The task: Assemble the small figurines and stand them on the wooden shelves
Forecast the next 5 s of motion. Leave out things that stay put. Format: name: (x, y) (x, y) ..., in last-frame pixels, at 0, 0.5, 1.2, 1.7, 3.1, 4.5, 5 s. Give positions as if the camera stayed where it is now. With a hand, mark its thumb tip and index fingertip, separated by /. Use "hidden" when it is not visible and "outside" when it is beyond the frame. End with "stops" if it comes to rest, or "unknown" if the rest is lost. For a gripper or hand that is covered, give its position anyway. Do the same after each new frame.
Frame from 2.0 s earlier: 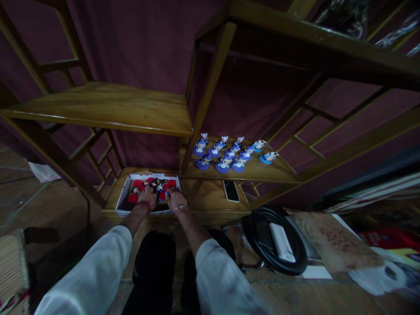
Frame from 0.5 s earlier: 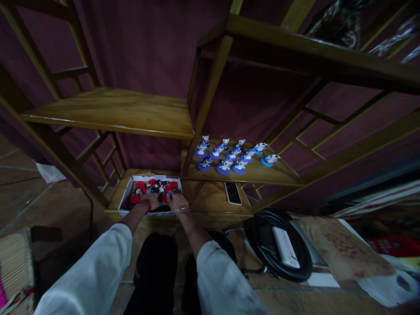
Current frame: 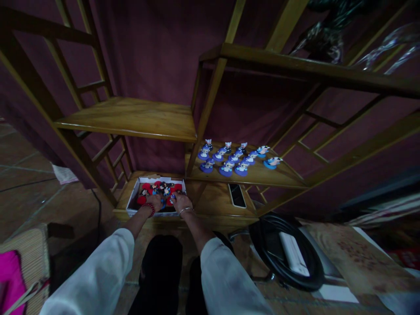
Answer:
small white and purple figurine: (173, 199) (174, 200) (177, 201) (180, 201) (192, 209) (197, 213) (196, 215)
round blue figurine base: (167, 200) (165, 203) (167, 203) (171, 209) (186, 219) (192, 222) (192, 223)
right hand: (173, 199)/(172, 196) (174, 199)/(172, 196) (177, 201)/(175, 195) (182, 203)/(179, 195) (194, 214)/(193, 202) (199, 218)/(197, 205) (199, 220)/(195, 208)

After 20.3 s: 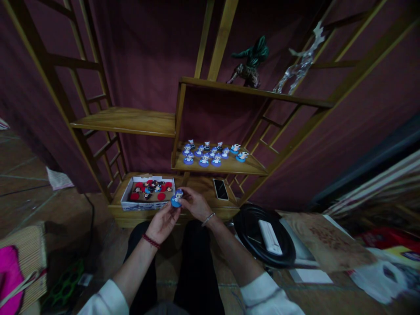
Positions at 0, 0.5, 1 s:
right hand: (179, 201)/(177, 191) (180, 200)/(179, 193) (185, 199)/(184, 197)

